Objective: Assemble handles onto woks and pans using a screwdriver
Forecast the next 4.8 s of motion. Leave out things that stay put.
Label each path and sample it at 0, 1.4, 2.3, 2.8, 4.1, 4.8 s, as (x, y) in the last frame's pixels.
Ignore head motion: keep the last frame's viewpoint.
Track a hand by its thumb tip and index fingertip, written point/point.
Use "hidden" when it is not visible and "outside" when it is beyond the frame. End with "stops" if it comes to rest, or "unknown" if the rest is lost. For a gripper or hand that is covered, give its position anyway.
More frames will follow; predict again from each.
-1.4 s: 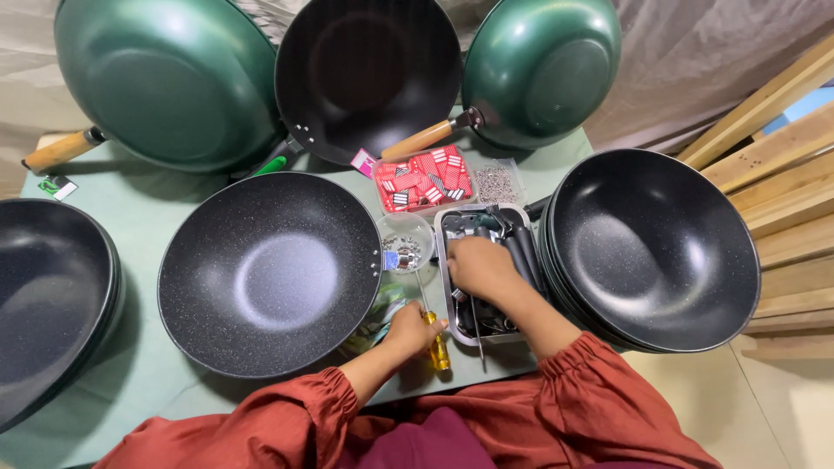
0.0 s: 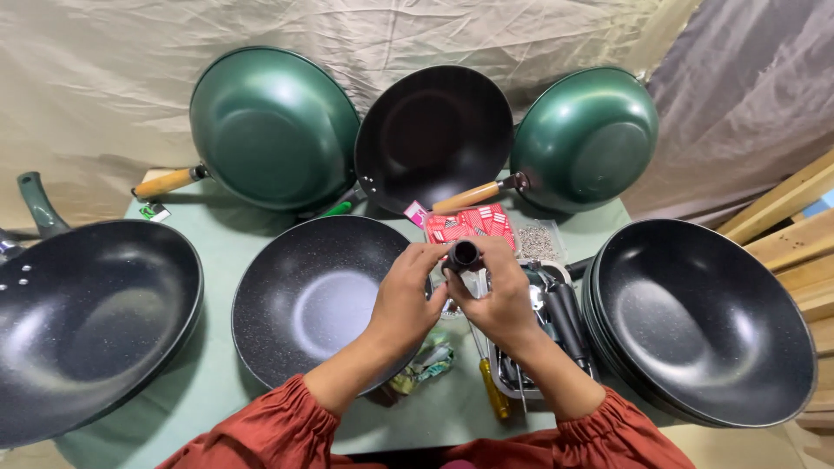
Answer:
black cylindrical pan handle: (463, 255) (430, 272) (417, 246) (442, 265) (466, 254) (472, 210)
left hand: (445, 286)/(453, 247) (446, 286)/(447, 256) (409, 241)/(382, 207) (423, 260)/(426, 255) (454, 309)/(452, 278) (450, 322)/(452, 303)
right hand: (452, 269)/(460, 247) (427, 280)/(422, 264) (432, 270)/(452, 232) (429, 275)/(454, 246) (474, 278)/(471, 253) (471, 235)/(476, 215)

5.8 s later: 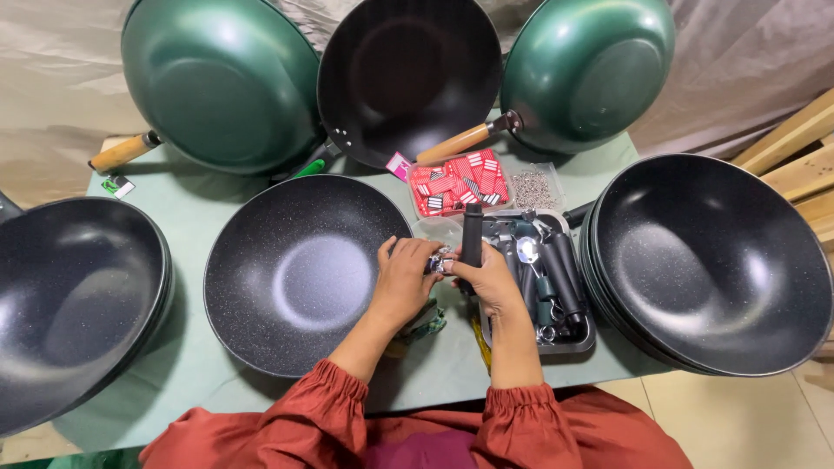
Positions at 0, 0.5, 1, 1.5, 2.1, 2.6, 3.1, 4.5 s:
black cylindrical pan handle: (472, 238) (460, 238) (461, 238) (500, 232) (487, 232) (488, 249) (481, 261) (468, 264)
right hand: (442, 264)/(455, 253) (432, 269)/(446, 256) (433, 268)/(447, 257) (497, 225)/(492, 222) (462, 240)/(482, 220) (480, 268)/(485, 242) (474, 277)/(467, 248) (474, 280)/(475, 255)

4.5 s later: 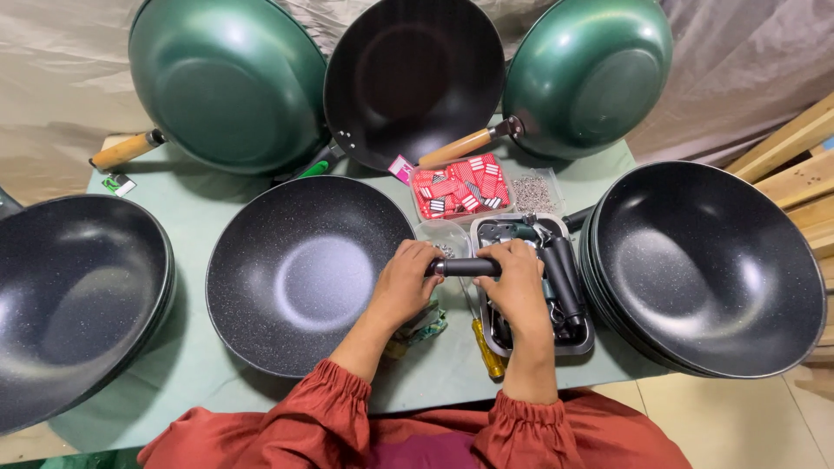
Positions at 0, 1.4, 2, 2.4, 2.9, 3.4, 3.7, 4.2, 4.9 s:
black cylindrical pan handle: (470, 267) (493, 258) (500, 262) (483, 263) (487, 264) (496, 264) (485, 264) stops
right hand: (476, 283)/(478, 258) (507, 244)/(541, 240) (524, 250)/(552, 246) (497, 246)/(523, 241) (504, 249)/(529, 244) (514, 250)/(540, 246) (504, 249)/(528, 243) stops

